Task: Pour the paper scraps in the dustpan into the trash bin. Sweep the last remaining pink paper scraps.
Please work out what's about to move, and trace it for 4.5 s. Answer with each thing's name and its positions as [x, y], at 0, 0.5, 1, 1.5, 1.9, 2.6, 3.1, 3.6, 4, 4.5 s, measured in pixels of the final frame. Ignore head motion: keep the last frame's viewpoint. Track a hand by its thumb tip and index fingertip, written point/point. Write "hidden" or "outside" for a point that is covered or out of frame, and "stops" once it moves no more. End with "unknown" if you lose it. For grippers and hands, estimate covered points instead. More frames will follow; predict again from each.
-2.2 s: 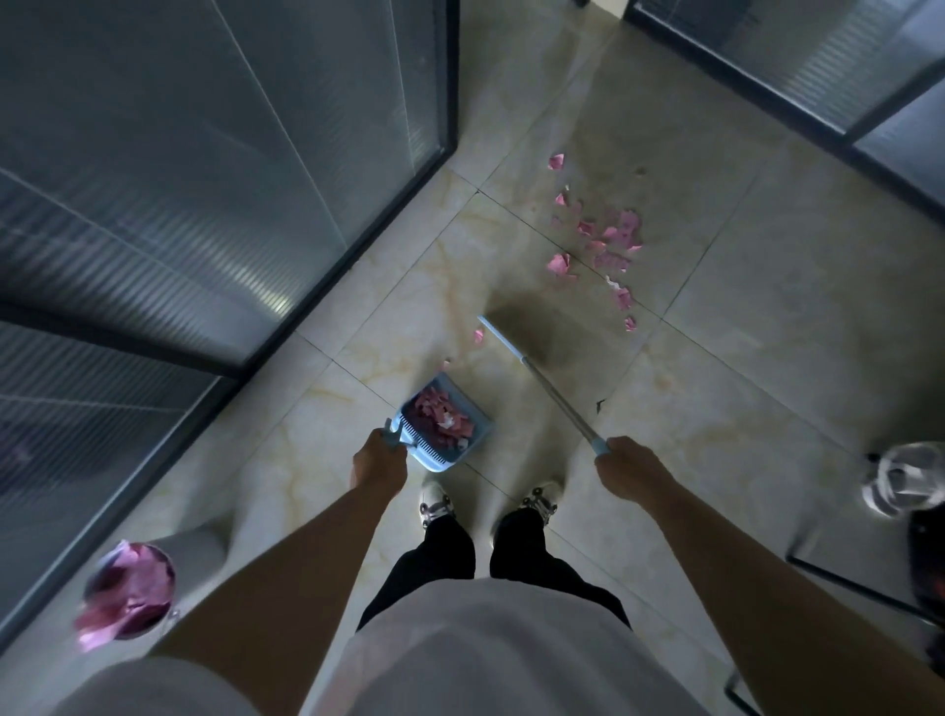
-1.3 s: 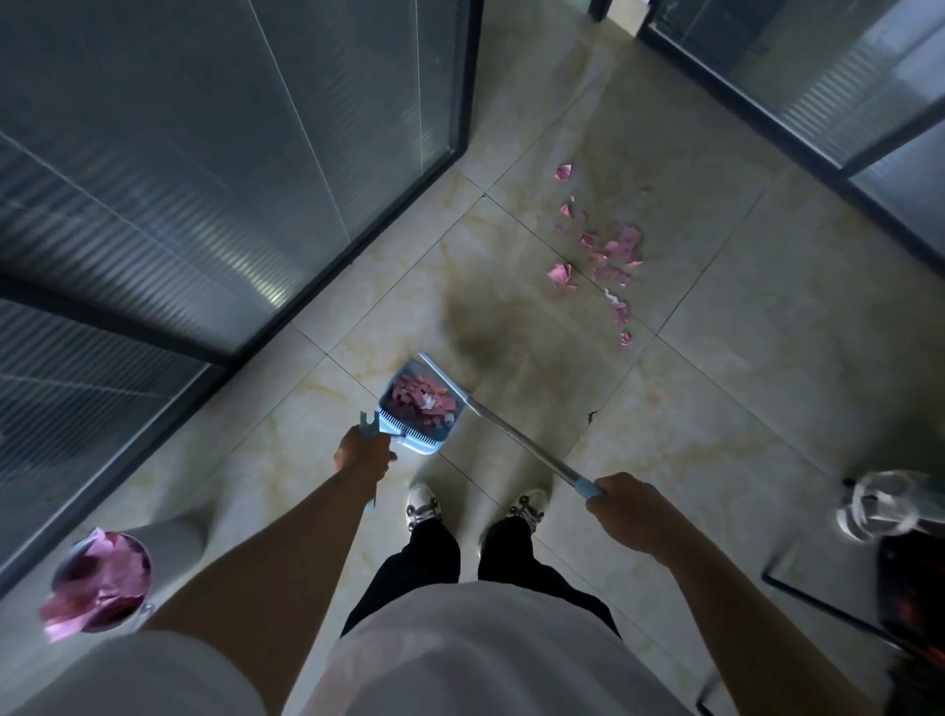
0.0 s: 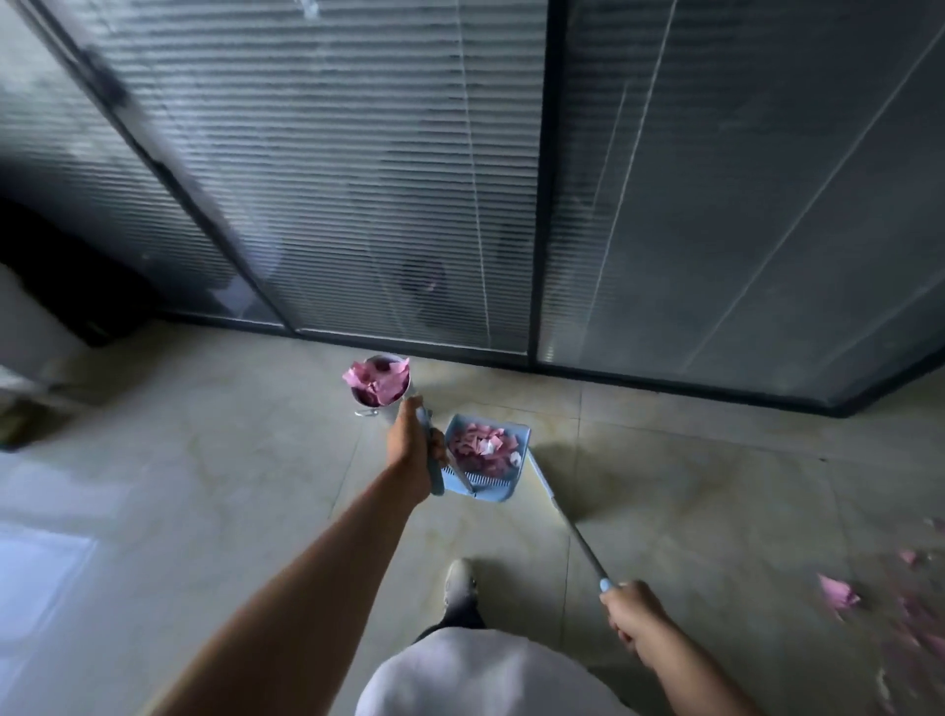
blue long-handled dustpan: [483, 461] [344, 375] [302, 345] [294, 341] [300, 332] [305, 322] [320, 311] [266, 347] [308, 450] [458, 454]
blue broom with metal handle: [563, 514] [514, 480] [515, 470] [520, 468] [518, 468] [519, 468] [521, 472] [524, 470] [530, 474] [588, 475]
pile of pink paper scraps: [484, 449] [374, 377] [326, 352] [334, 358] [355, 362] [374, 369] stops
left hand: [422, 400]/[431, 422] [340, 384]/[346, 403] [360, 392]/[352, 395] [389, 409]/[373, 415] [397, 414]/[380, 414] [411, 442]/[394, 430] [415, 472]/[401, 446] [387, 412]/[375, 414] [331, 428]/[332, 448] [437, 429]/[428, 450]
right hand: [604, 588]/[605, 609] [538, 536]/[535, 554] [552, 533]/[548, 551] [561, 544]/[558, 558] [562, 546]/[556, 556] [563, 549]/[557, 558] [566, 553]/[562, 562] [567, 551]/[562, 559] [567, 542]/[562, 560] [597, 575]/[595, 580]

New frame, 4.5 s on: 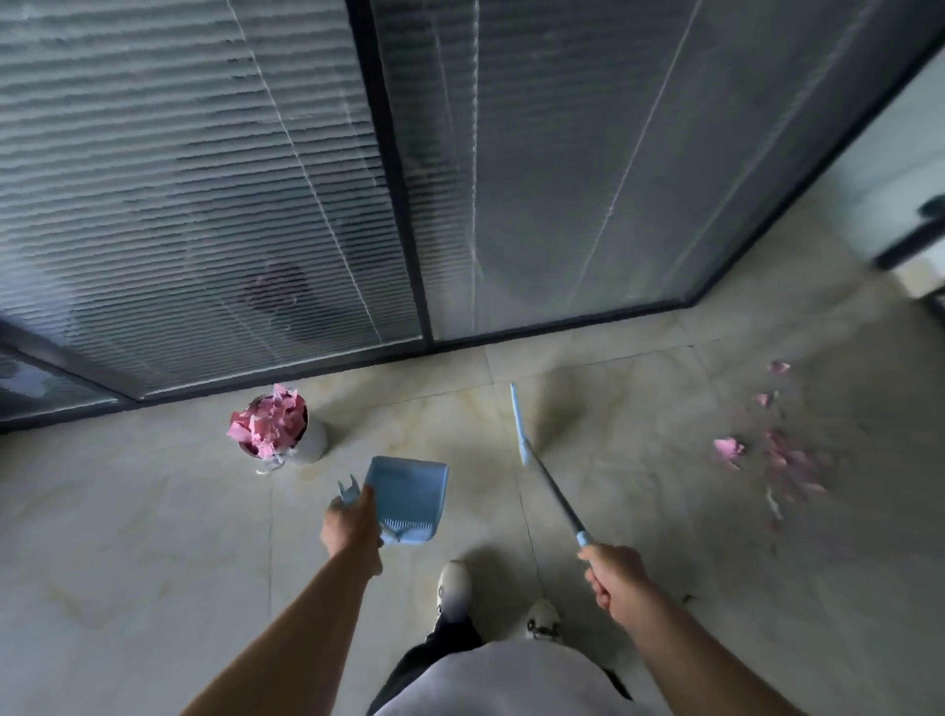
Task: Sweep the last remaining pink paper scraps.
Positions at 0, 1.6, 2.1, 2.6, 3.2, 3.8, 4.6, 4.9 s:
blue long-handled dustpan: [402, 500] [806, 384] [799, 341] [797, 328] [837, 347] [887, 398] [890, 414] [890, 419]
blue broom with metal handle: [539, 466] hidden [937, 404] outside outside outside outside outside
pile of pink paper scraps: [778, 450] [778, 450] [778, 450] [821, 417] [821, 433] stops
left hand: [368, 484]/[367, 509] [781, 365]/[764, 365] [769, 332]/[758, 333] [778, 324]/[764, 325] [811, 339]/[790, 338] [865, 411]/[850, 406] [859, 420]/[847, 417] [861, 429]/[848, 428]

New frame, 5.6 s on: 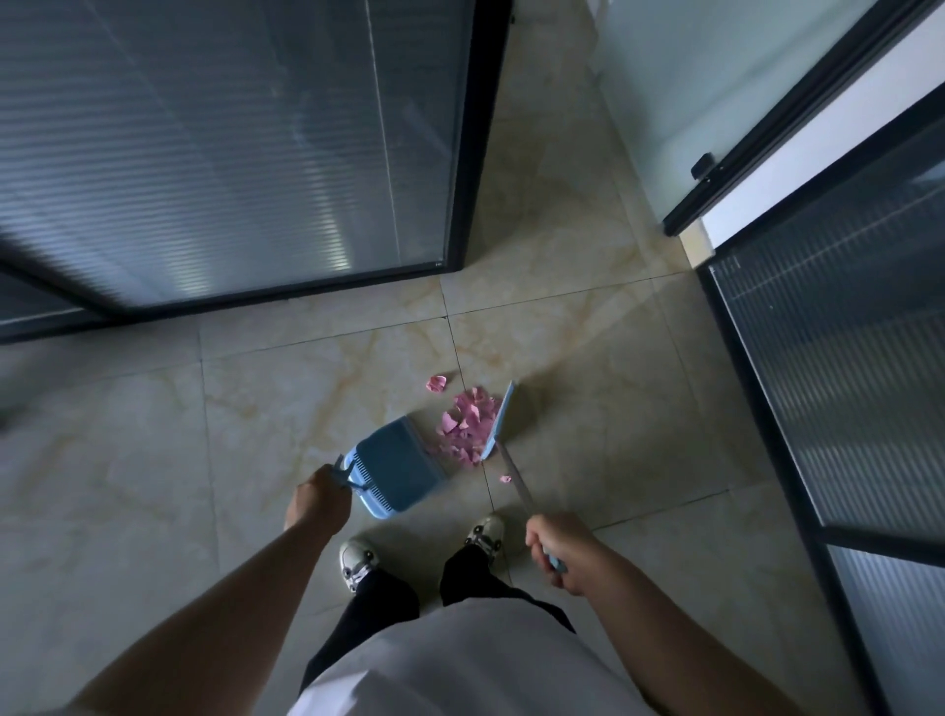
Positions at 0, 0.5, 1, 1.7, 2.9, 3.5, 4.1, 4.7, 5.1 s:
blue long-handled dustpan: [393, 468] [373, 474] [362, 474] [358, 465] [369, 458] [365, 466] [361, 470] [203, 542] outside
blue broom with metal handle: [508, 462] [534, 487] [457, 491] [450, 463] [434, 472] [472, 457] [453, 474] [389, 491] [146, 554]
pile of pink paper scraps: [470, 422] [420, 416] [420, 416] [406, 416] [383, 449] [380, 455] [375, 463] [232, 520] outside
left hand: [341, 488]/[345, 483] [325, 506]/[328, 498] [325, 513]/[326, 510] [321, 498]/[323, 495] [337, 483]/[336, 479] [321, 503]/[322, 500] [316, 505]/[316, 502] [161, 654]/[155, 650] outside
right hand: [537, 547]/[539, 543] [558, 571]/[556, 569] [462, 544]/[460, 539] [490, 544]/[493, 543] [521, 558]/[517, 553] [532, 559]/[532, 543] [535, 576]/[536, 543] [416, 551]/[413, 564] [184, 594]/[167, 598]

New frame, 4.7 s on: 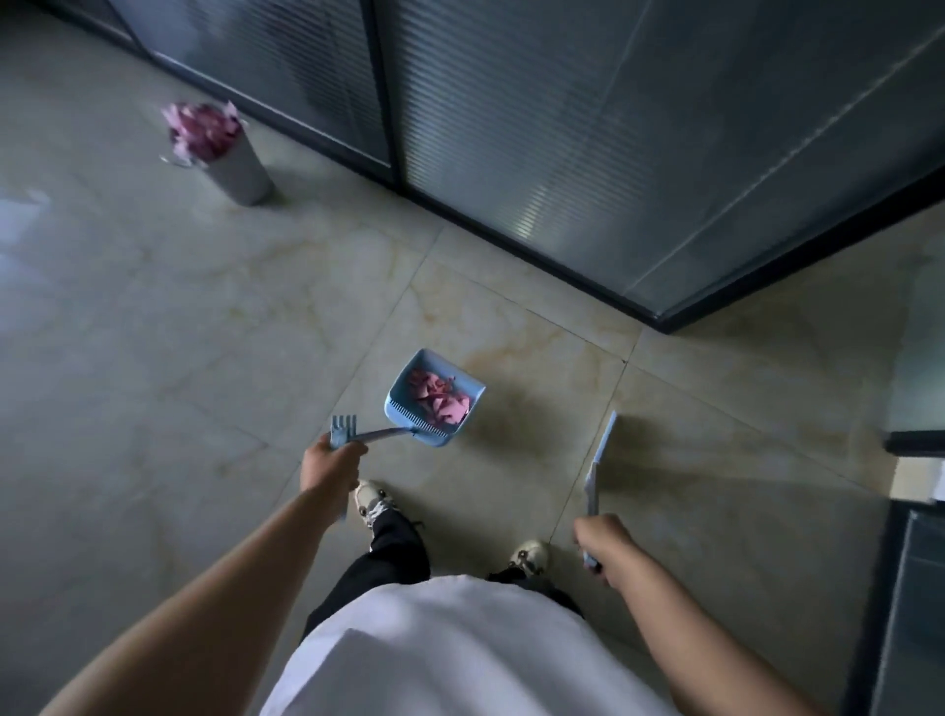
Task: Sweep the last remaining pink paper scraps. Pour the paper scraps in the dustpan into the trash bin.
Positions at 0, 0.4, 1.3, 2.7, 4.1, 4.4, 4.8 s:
blue long-handled dustpan: [433, 399] [236, 335] outside outside outside outside outside
blue broom with metal handle: [594, 475] [421, 381] [199, 142] [37, 7] outside outside outside
pile of pink paper scraps: [439, 396] [246, 332] outside outside outside outside outside
left hand: [363, 452]/[360, 446] [203, 384]/[188, 373] outside outside outside outside outside
right hand: [584, 537]/[578, 545] [422, 428]/[419, 423] [226, 178]/[218, 180] [85, 80]/[73, 84] [62, 98]/[59, 96] [42, 73]/[68, 89] [49, 79]/[67, 90]

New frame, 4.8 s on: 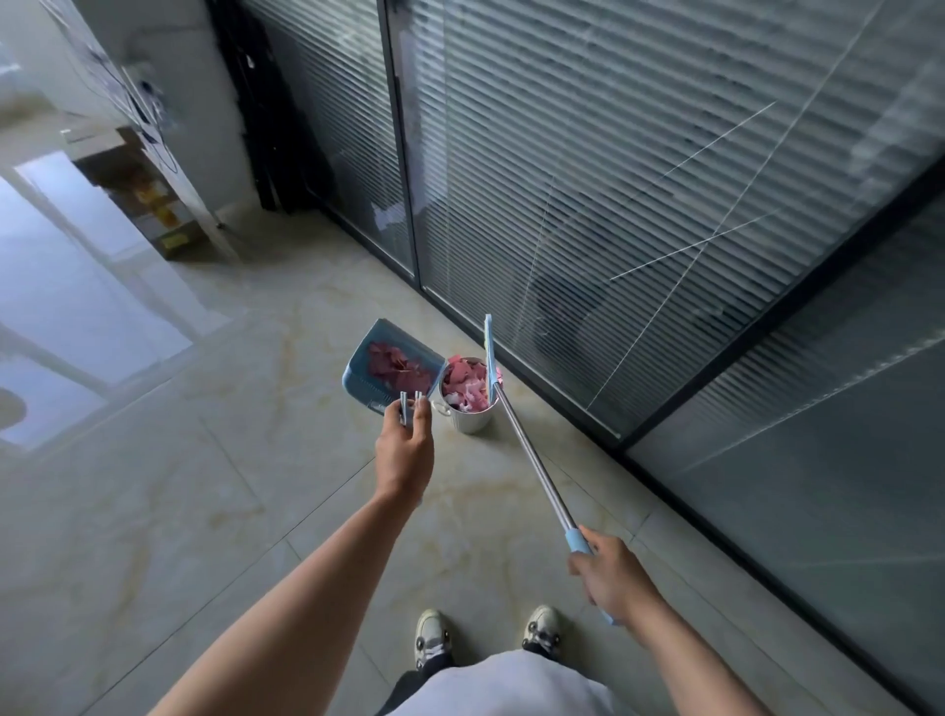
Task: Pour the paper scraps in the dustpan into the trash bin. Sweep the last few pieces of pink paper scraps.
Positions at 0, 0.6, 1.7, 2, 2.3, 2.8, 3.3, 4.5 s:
blue long-handled dustpan: [391, 369] [436, 363] [462, 340] [456, 341] [458, 331] [463, 330] [466, 322] [369, 403]
blue broom with metal handle: [517, 425] [574, 462] [578, 459] [570, 458] [566, 458] [566, 461] [557, 465] [553, 384]
pile of pink paper scraps: [399, 368] [430, 364] [470, 377] stops
small crumpled pink paper scrap: hidden hidden [518, 358] [530, 386] stops
left hand: [423, 397]/[423, 404] [496, 453]/[476, 437] [524, 483]/[506, 462] [520, 486]/[503, 464] [519, 494]/[500, 471] [524, 500]/[506, 473] [526, 501]/[509, 472] [382, 436]/[383, 444]
right hand: [578, 563]/[580, 565] [615, 606]/[622, 613] [620, 597]/[627, 602] [617, 596]/[624, 599] [609, 593]/[617, 596] [606, 592]/[611, 596] [602, 599]/[611, 604] [575, 423]/[574, 429]

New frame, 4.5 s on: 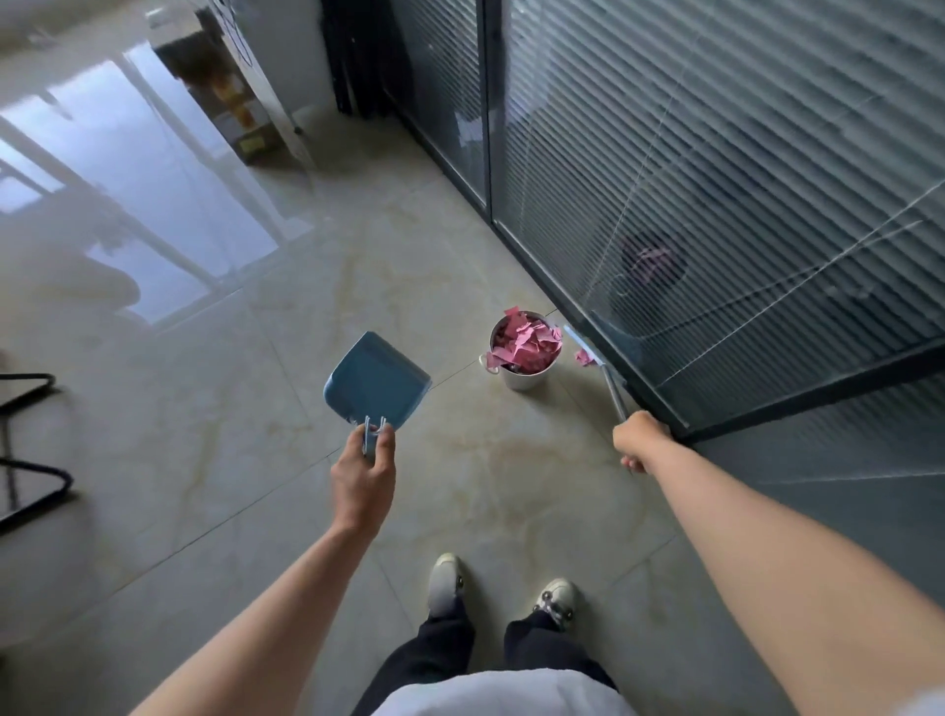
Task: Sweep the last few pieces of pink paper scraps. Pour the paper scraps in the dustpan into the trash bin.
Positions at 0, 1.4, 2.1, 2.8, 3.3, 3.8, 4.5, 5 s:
blue long-handled dustpan: [376, 384] [457, 505] [459, 503] [459, 508] [439, 508] [374, 403] [441, 343] [470, 305]
blue broom with metal handle: [610, 382] [579, 510] [589, 520] [559, 532] [576, 530] [568, 534] [579, 542] [583, 537]
small crumpled pink paper scrap: [585, 357] [571, 454] [507, 474] [474, 502] [462, 491] [407, 380] [490, 354] hidden
left hand: [384, 427]/[388, 432] [430, 505]/[430, 500] [436, 505]/[433, 495] [433, 509]/[429, 505] [391, 480]/[386, 489] [368, 420]/[378, 437] [496, 469]/[478, 445] [511, 510]/[497, 466]
right hand: [626, 437]/[625, 440] [619, 614]/[614, 615] [638, 645]/[633, 645] [635, 657]/[635, 660] [613, 614]/[611, 625] [613, 615]/[608, 636] [618, 627]/[614, 649] [624, 627]/[618, 641]

